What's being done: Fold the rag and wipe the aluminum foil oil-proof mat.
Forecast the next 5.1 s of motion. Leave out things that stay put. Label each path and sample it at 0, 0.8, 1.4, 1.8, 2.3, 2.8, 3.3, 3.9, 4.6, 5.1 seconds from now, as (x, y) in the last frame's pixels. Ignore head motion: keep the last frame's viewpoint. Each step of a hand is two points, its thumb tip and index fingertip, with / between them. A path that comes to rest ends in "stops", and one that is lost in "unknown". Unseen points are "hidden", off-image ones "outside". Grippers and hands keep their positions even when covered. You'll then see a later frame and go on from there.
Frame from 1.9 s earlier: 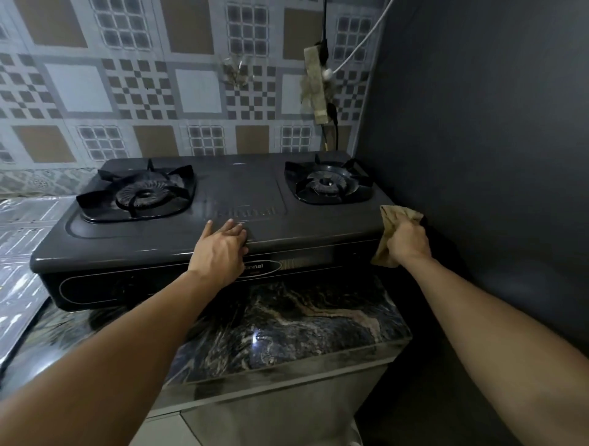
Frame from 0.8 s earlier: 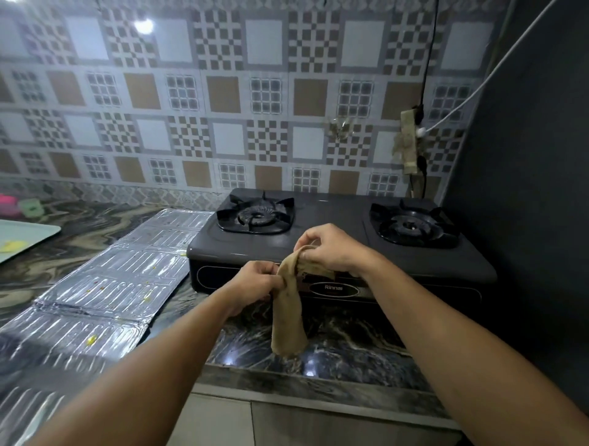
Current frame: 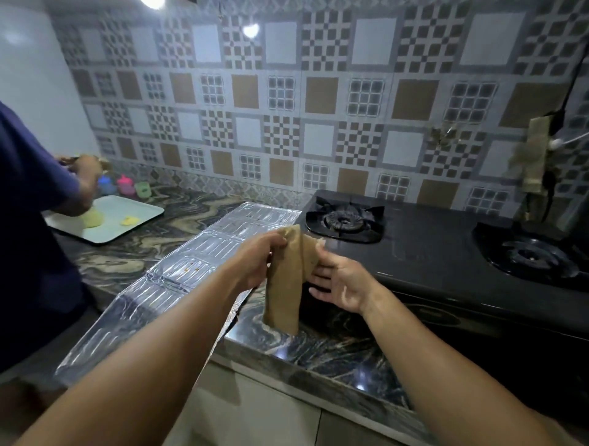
tan cleaning rag: (289, 274) (267, 251) (298, 259) (275, 259) (225, 245) (196, 278) (193, 269) (200, 301) (199, 301) (166, 323)
folding aluminum foil splash mat: (184, 271) (184, 271) (184, 271) (184, 271) (184, 271) (184, 271) (184, 271) (202, 280) (215, 274) (209, 270)
left hand: (287, 246)/(299, 238) (246, 251)/(261, 244) (275, 257)/(285, 274) (239, 251)/(244, 230) (189, 235)/(184, 233) (183, 254)/(176, 253) (181, 282)/(185, 278) (116, 385)/(116, 388) (102, 379)/(103, 378) (91, 371)/(91, 377)
right hand: (314, 248)/(304, 259) (292, 222)/(286, 227) (299, 199)/(297, 212) (299, 230)/(312, 215) (253, 225)/(259, 227) (214, 244)/(193, 256) (189, 252)/(186, 261) (205, 305)/(199, 299) (195, 314)/(198, 304) (178, 332)/(166, 332)

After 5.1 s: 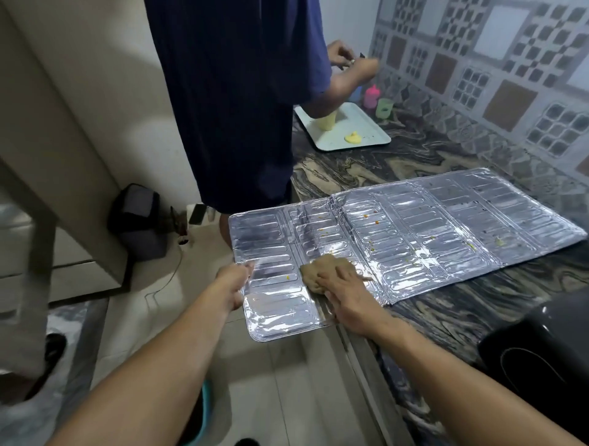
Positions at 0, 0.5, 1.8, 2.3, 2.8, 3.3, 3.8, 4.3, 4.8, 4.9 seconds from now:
tan cleaning rag: (322, 274) (298, 269) (323, 246) (319, 219) (310, 208) (351, 219) (396, 231) (437, 245) (385, 253) (405, 251)
folding aluminum foil splash mat: (396, 244) (389, 238) (394, 251) (387, 245) (377, 232) (394, 234) (409, 228) stops
left hand: (254, 265)/(253, 267) (259, 258)/(254, 258) (270, 287)/(261, 279) (268, 284)/(261, 275) (266, 289)/(256, 279) (269, 282)/(251, 279) (324, 256)/(308, 231) (375, 276)/(359, 243) (361, 278)/(345, 235) (358, 279)/(343, 235)
right hand: (326, 293)/(317, 280) (301, 290)/(291, 281) (328, 261)/(319, 260) (321, 233)/(316, 230) (312, 218)/(307, 220) (351, 235)/(350, 228) (392, 251)/(390, 241) (425, 267)/(429, 248) (380, 275)/(379, 253) (401, 280)/(403, 254)

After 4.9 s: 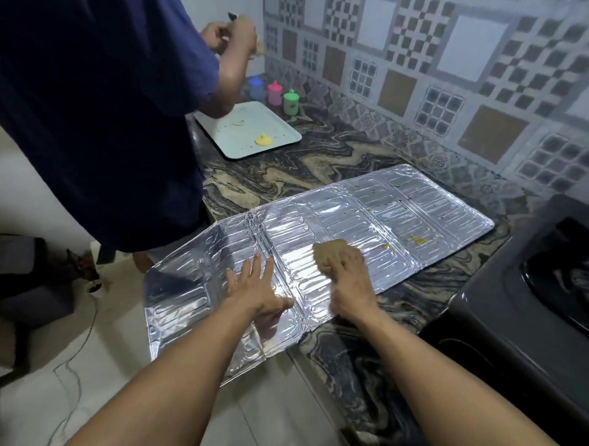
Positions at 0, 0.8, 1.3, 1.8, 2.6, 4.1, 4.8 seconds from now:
tan cleaning rag: (334, 256) (377, 241) (341, 269) (343, 257) (335, 250) (289, 235) (276, 223)
folding aluminum foil splash mat: (313, 253) (313, 253) (313, 253) (313, 253) (291, 254) (301, 269) (310, 275)
left hand: (294, 299)/(269, 253) (294, 306)/(269, 246) (294, 307)/(269, 246) (295, 305)/(269, 246) (298, 311)/(265, 257) (287, 310)/(247, 244) (286, 310)/(247, 243)
right hand: (337, 286)/(333, 258) (366, 260)/(374, 239) (386, 265)/(386, 249) (359, 270)/(352, 248) (324, 269)/(328, 245) (287, 248)/(279, 228) (273, 235)/(266, 218)

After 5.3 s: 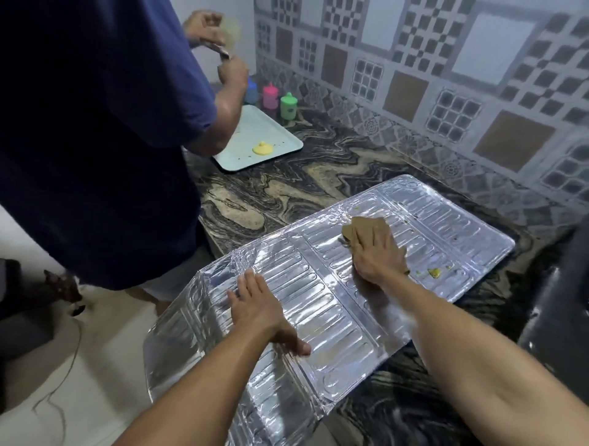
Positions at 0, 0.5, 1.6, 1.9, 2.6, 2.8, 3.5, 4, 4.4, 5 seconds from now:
tan cleaning rag: (369, 235) (387, 267) (423, 253) (425, 250) (459, 237) (458, 234) (463, 235) (375, 233) (413, 217) (370, 221)
left hand: (307, 349)/(255, 272) (318, 350)/(272, 293) (338, 317)/(322, 244) (358, 279)/(324, 226) (346, 284)/(318, 222) (350, 281)/(319, 221) (343, 283)/(317, 221) stops
right hand: (356, 240)/(367, 225) (373, 275)/(379, 257) (407, 255)/(420, 240) (410, 254)/(423, 238) (444, 238)/(458, 228) (444, 237)/(456, 227) (450, 240)/(459, 235) (361, 232)/(366, 225) (408, 215)/(413, 208) (359, 221)/(359, 208)

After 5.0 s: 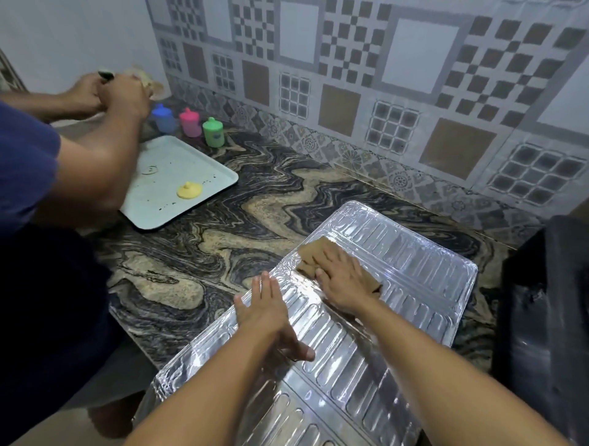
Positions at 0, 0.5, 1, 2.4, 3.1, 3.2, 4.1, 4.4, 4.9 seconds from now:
tan cleaning rag: (329, 260) (313, 256) (352, 219) (358, 241) (372, 275) (375, 278) (370, 245) (337, 229) (420, 247)
left hand: (314, 357)/(270, 274) (313, 357)/(270, 274) (313, 358)/(269, 276) (321, 302)/(310, 272) (321, 295)/(308, 259) (329, 310)/(310, 262) (337, 340)/(314, 261) stops
right hand: (318, 266)/(315, 247) (305, 261)/(300, 250) (353, 223)/(347, 214) (355, 239)/(353, 225) (365, 278)/(363, 271) (373, 292)/(379, 265) (374, 246)/(364, 237) (336, 236)/(326, 217) (416, 247)/(422, 238)

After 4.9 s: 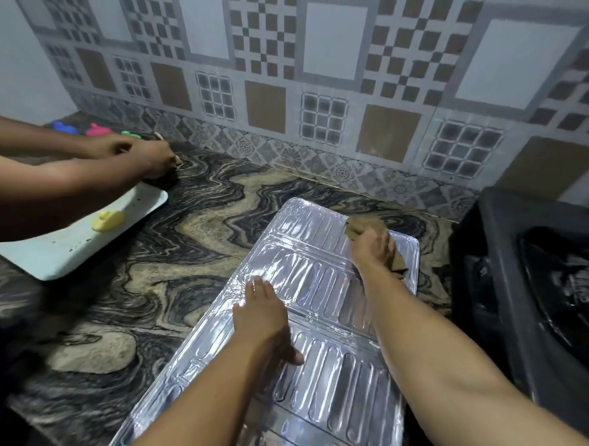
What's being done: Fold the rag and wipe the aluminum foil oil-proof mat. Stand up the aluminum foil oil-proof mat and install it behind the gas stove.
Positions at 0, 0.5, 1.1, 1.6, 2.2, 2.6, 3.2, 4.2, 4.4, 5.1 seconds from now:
tan cleaning rag: (372, 237) (355, 315) (364, 411) outside (348, 427) (352, 407) outside outside outside outside
folding aluminum foil splash mat: (290, 372) (290, 372) (290, 372) (277, 384) (259, 373) (260, 372) (265, 386) (269, 373) (266, 380) (229, 387)
left hand: (302, 359)/(263, 276) (303, 358)/(263, 276) (282, 371)/(274, 354) outside/(269, 376) (263, 445)/(247, 376) (266, 416)/(257, 363) (244, 418)/(257, 361) (202, 428)/(125, 382) (181, 389)/(131, 394) (125, 336)/(101, 339)
right hand: (368, 238)/(372, 228) (352, 316)/(337, 292) (364, 420)/(344, 369) outside (337, 418)/(320, 381) (342, 397)/(333, 371) outside outside outside (317, 356)/(307, 310)

